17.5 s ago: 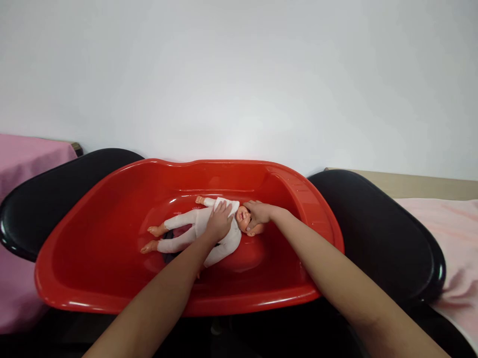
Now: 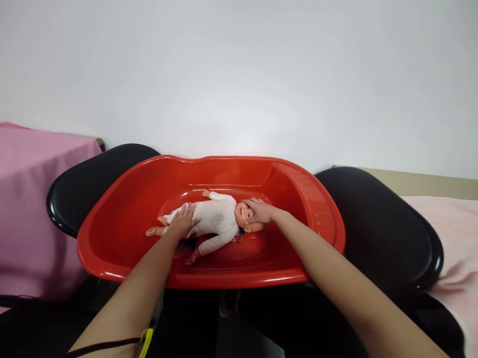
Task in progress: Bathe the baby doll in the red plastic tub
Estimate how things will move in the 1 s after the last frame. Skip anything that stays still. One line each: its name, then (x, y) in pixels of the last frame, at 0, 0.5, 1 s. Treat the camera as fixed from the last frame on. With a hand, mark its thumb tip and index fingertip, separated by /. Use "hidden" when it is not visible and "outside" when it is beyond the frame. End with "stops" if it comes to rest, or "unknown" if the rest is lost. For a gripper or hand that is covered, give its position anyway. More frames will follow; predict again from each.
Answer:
white washcloth: (181, 214) (165, 215) (224, 216)
left hand: (199, 219)/(197, 208) (179, 210)/(174, 208) (233, 227)/(237, 215)

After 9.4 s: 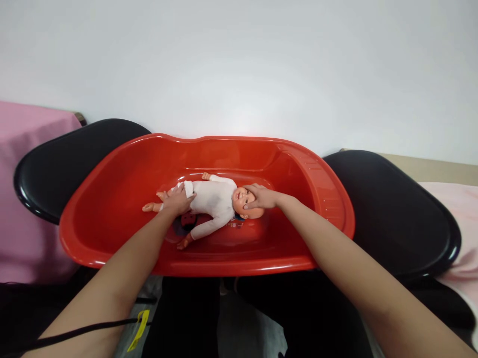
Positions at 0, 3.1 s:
white washcloth: (185, 190) (235, 225)
left hand: (194, 194)/(190, 185) (233, 230)/(233, 232)

